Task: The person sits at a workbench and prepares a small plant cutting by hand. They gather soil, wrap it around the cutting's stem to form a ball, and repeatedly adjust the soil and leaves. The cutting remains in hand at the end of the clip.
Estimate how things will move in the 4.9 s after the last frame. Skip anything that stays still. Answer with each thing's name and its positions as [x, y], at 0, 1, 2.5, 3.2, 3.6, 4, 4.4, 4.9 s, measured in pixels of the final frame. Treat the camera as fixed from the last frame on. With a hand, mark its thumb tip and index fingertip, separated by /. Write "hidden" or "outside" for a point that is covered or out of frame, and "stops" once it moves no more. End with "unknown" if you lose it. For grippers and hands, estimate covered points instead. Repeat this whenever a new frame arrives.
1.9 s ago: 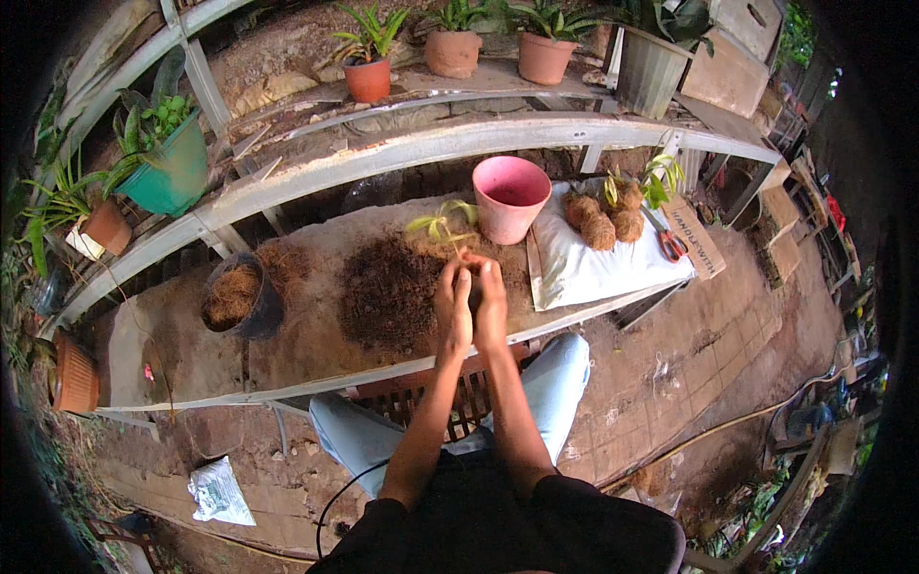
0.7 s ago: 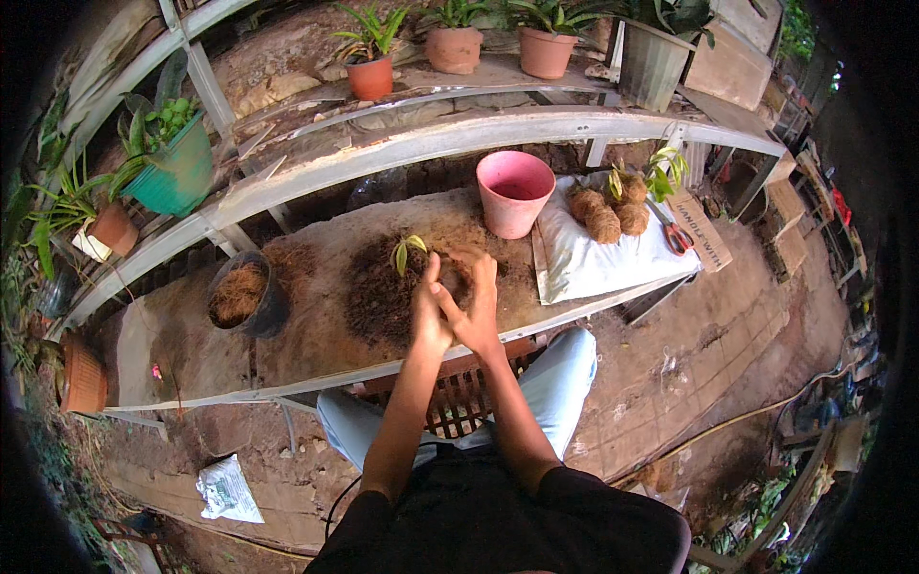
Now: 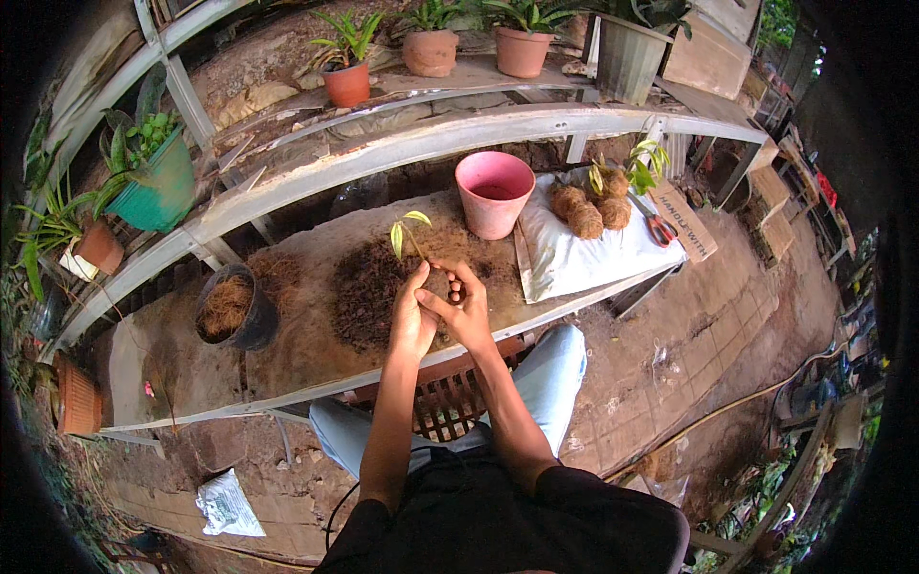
green plant cutting with soil ball: [435, 284] [429, 287] [409, 276] [409, 291] [410, 289] [416, 274] [435, 286] [438, 283]
left hand: [420, 265]/[438, 266] [452, 309]/[420, 251] [382, 252]/[404, 257] [389, 281]/[389, 269] [404, 291]/[398, 270] [413, 271]/[406, 248] [443, 282]/[435, 261] [418, 274]/[430, 260]
right hand: [417, 300]/[431, 263] [436, 289]/[432, 250] [418, 298]/[429, 250] [407, 307]/[418, 253] [431, 280]/[405, 265] [431, 285]/[422, 261] [453, 274]/[435, 264] [437, 286]/[433, 260]

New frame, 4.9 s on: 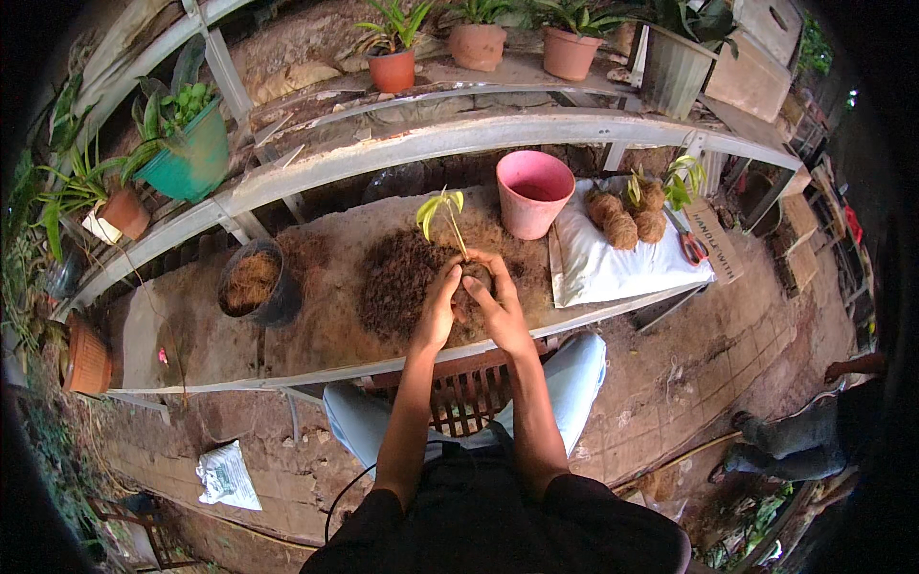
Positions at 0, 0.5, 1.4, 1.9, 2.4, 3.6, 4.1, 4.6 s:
green plant cutting with soil ball: [471, 278] [477, 276] [491, 293] [482, 287] [476, 293] [457, 305] [433, 308] [421, 303]
left hand: [452, 267]/[463, 254] [489, 283]/[466, 249] [462, 270]/[471, 251] [483, 287]/[483, 263] [464, 285]/[478, 268] [446, 306]/[457, 289] [415, 302]/[423, 293] [404, 303]/[418, 280]
right hand: [470, 281]/[469, 254] [495, 261]/[480, 252] [483, 286]/[489, 290] [493, 266]/[484, 271] [490, 267]/[481, 284] [483, 267]/[459, 279] [439, 280]/[431, 282] [420, 296]/[419, 274]

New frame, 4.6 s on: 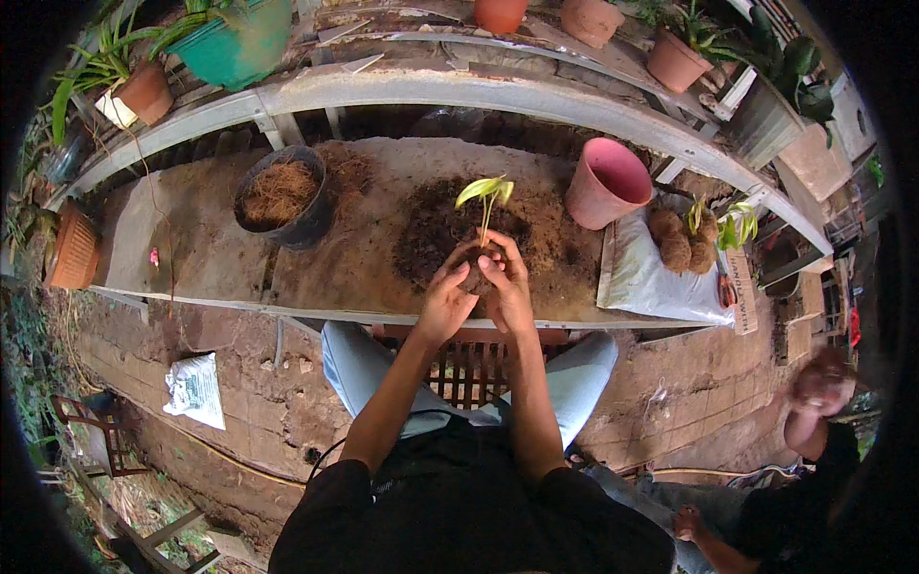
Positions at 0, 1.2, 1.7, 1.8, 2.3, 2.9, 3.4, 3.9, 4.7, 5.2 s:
green plant cutting with soil ball: [478, 267] [455, 262] [446, 252] [434, 260] [439, 263] [455, 250] [502, 249] [536, 268] [532, 239] [515, 240]
left hand: [460, 263]/[480, 241] [427, 258]/[444, 247] [434, 254]/[436, 236] [432, 254]/[440, 245] [427, 247]/[442, 244] [440, 230]/[455, 236] [477, 245]/[501, 221] [483, 237]/[501, 235] [543, 230]/[546, 211] [508, 219]/[519, 220]
right hand: [480, 259]/[482, 234] [436, 280]/[448, 244] [445, 258]/[444, 238] [441, 271]/[439, 242] [430, 289]/[435, 240] [447, 268]/[460, 227] [489, 240]/[493, 237] [534, 252]/[531, 254] [544, 246]/[549, 222] [529, 255]/[549, 242]

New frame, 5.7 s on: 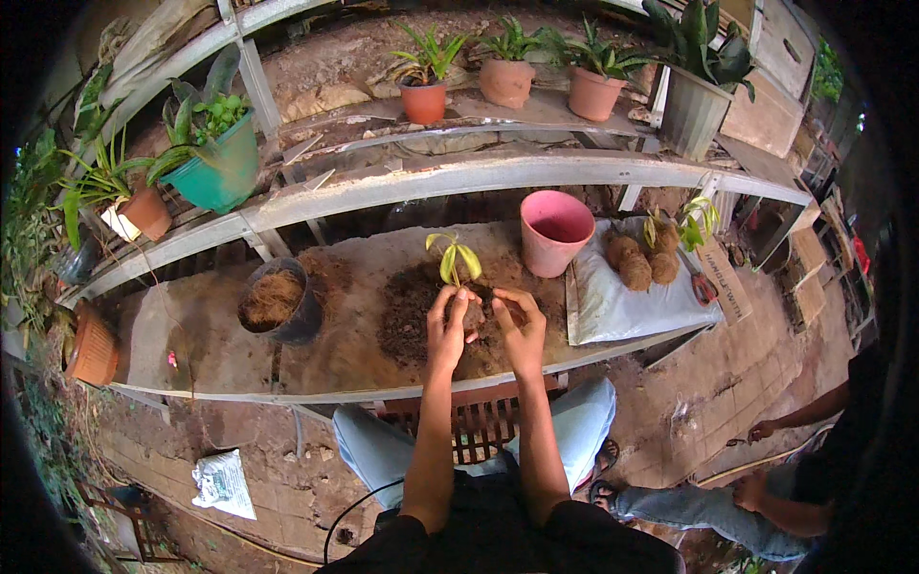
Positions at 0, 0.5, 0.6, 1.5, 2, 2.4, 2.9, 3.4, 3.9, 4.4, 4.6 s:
green plant cutting with soil ball: [465, 307] [461, 303] [453, 307] [471, 319] [518, 325] [516, 329] [479, 335] [444, 327] [478, 331] [485, 320] [470, 331]
left hand: [462, 290]/[471, 297] [445, 273]/[466, 281] [442, 280]/[457, 293] [433, 312]/[461, 314] [466, 324]/[484, 316] [471, 327]/[488, 324] [446, 319]/[480, 314] [440, 314]/[445, 311] [469, 333]/[452, 290] [443, 327]/[448, 304] [439, 323]/[446, 304]
right hand: [497, 304]/[498, 292] [486, 305]/[492, 280] [493, 301]/[496, 280] [453, 323]/[469, 296] [507, 320]/[505, 317] [509, 317]/[509, 322] [470, 332]/[470, 330] [460, 318]/[470, 296] [468, 315]/[463, 318] [487, 302]/[479, 306] [470, 313]/[462, 317]

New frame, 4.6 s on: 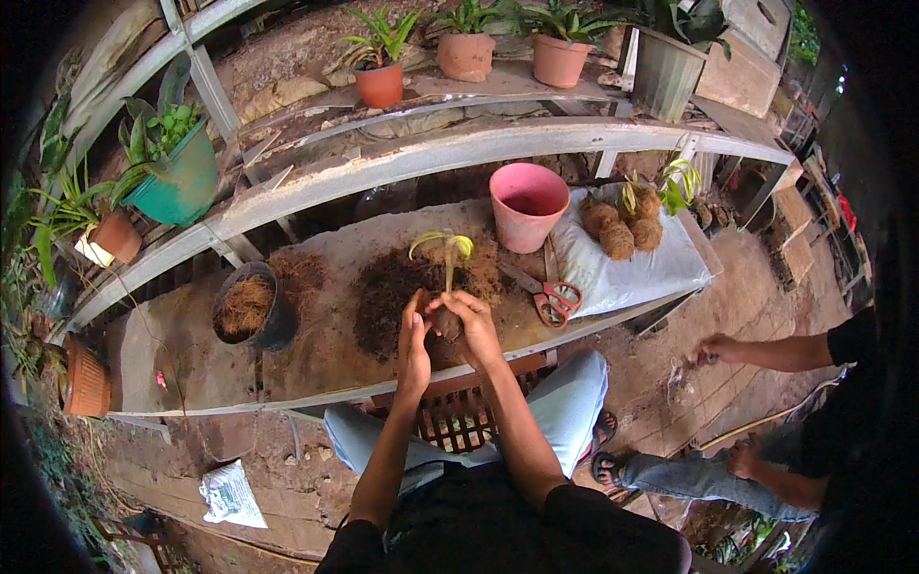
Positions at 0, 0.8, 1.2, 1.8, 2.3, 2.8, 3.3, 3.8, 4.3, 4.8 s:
green plant cutting with soil ball: [447, 319] [414, 327] [402, 311] [457, 319] [459, 301] [414, 310] [451, 318] [487, 305] [469, 315] [459, 313]
left hand: [413, 314]/[419, 292] [403, 302]/[419, 319] [377, 301]/[405, 283] [404, 311]/[420, 280] [429, 302]/[431, 282] [401, 288]/[413, 293] [408, 309]/[423, 282] [413, 307]/[433, 289] [425, 311]/[445, 301] [426, 304]/[439, 286]
right hand: [444, 299]/[436, 305] [443, 299]/[458, 303] [424, 313]/[431, 292] [444, 307]/[443, 306] [472, 282]/[453, 284] [415, 322]/[434, 278] [448, 304]/[449, 309] [486, 295]/[480, 283] [466, 298]/[464, 301] [469, 288]/[461, 292]

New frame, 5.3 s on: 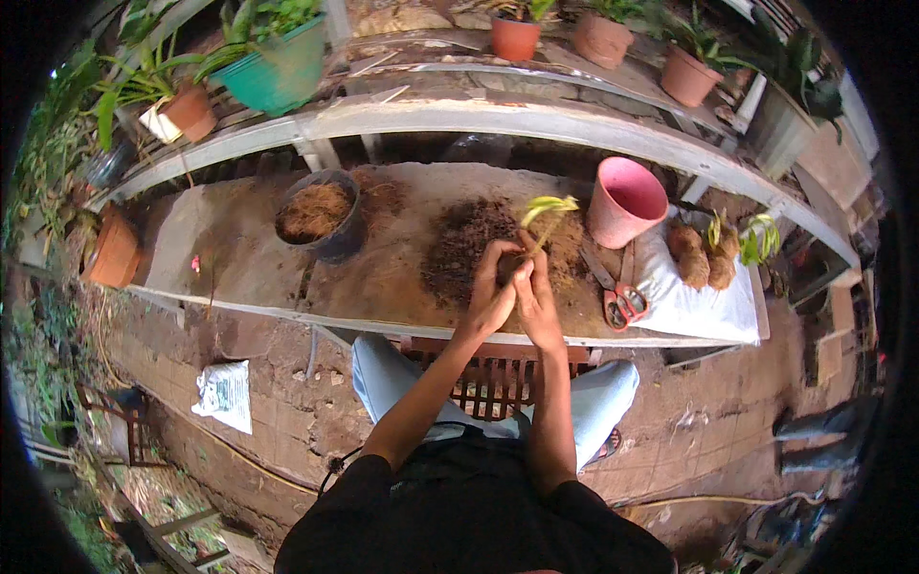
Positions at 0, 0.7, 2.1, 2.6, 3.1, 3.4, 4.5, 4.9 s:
green plant cutting with soil ball: [514, 267] [540, 287] [602, 284] [605, 284] [597, 284] [585, 292] [568, 290] [573, 296]
left hand: [525, 264]/[518, 250] [288, 228]/[285, 213] [533, 287]/[539, 266] [530, 288]/[536, 273] [534, 242]/[531, 233] [545, 249]/[544, 242] [521, 253]/[521, 254] [529, 261]/[530, 264]
right hand: [522, 268]/[525, 237] [556, 256]/[535, 268] [617, 267]/[606, 268] [621, 268]/[610, 268] [611, 268]/[604, 267] [581, 269]/[582, 266] [574, 275]/[562, 264] [578, 285]/[574, 279]

